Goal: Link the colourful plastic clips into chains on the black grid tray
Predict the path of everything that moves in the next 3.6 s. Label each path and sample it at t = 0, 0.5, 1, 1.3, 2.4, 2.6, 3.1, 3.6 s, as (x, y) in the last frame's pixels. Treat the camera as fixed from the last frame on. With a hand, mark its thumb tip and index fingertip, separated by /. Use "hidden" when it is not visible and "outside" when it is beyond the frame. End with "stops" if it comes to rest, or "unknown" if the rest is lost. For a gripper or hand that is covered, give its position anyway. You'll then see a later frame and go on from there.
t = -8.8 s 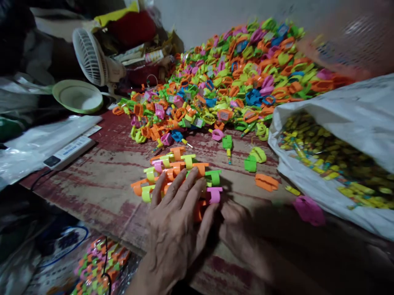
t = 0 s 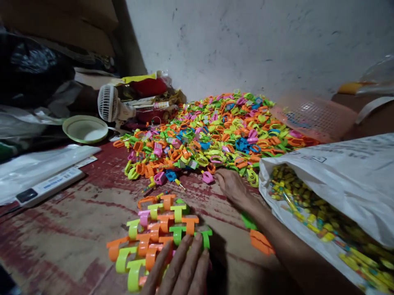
pink plastic clip: (207, 177) (218, 202) (234, 241) (229, 281) (217, 249) (216, 256) (217, 251) (211, 242)

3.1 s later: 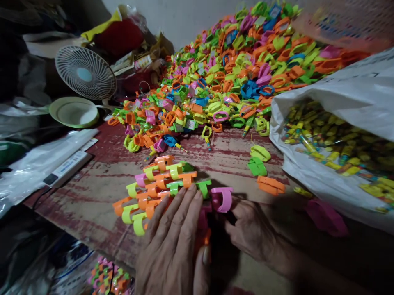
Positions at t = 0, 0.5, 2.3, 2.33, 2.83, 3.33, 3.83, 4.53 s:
pink plastic clip: (222, 199) (215, 193) (225, 208) (224, 210) (222, 210) (218, 205) (219, 205) (215, 199)
left hand: (199, 242)/(205, 199) (201, 230)/(216, 188) (207, 211)/(203, 182) (207, 211)/(203, 180) (195, 213)/(218, 183) (182, 209)/(200, 169) (210, 220)/(209, 178) (200, 198)/(207, 170)
right hand: (220, 214)/(207, 208) (226, 215)/(206, 204) (220, 221)/(204, 216) (220, 221)/(204, 216) (218, 216)/(203, 212) (215, 213)/(201, 214) (217, 214)/(213, 218) (219, 214)/(196, 203)

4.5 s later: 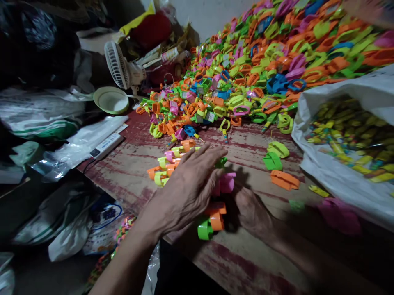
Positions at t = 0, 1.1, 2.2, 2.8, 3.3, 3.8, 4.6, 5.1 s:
pink plastic clip: (227, 183) (216, 184) (237, 184) (234, 179) (245, 190) (231, 192) (222, 187) (228, 189)
left hand: (217, 173)/(224, 153) (222, 180)/(232, 162) (216, 188)/(235, 167) (217, 188)/(235, 168) (222, 190)/(235, 173) (217, 192)/(234, 170) unknown
right hand: (229, 196)/(210, 184) (226, 195)/(212, 189) (233, 190)/(227, 187) (231, 194)/(224, 192) (234, 193)/(230, 192) (232, 195)/(220, 190) (230, 198)/(219, 196) unknown

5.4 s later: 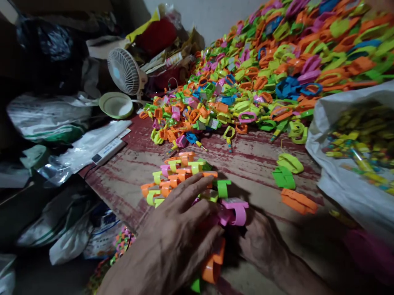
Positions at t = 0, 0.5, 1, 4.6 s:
pink plastic clip: (236, 211) (240, 212) (238, 207) (225, 216)
left hand: (221, 233)/(228, 205) (197, 220)/(211, 202) (195, 221)/(217, 201) (224, 225)/(236, 186)

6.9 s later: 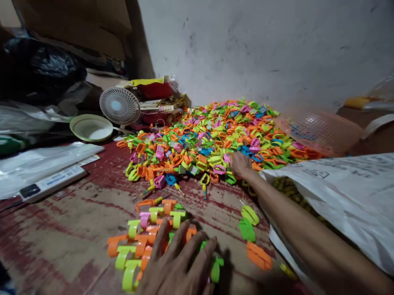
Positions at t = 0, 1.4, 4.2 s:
left hand: (210, 274)/(214, 245) outside/(209, 268) unknown

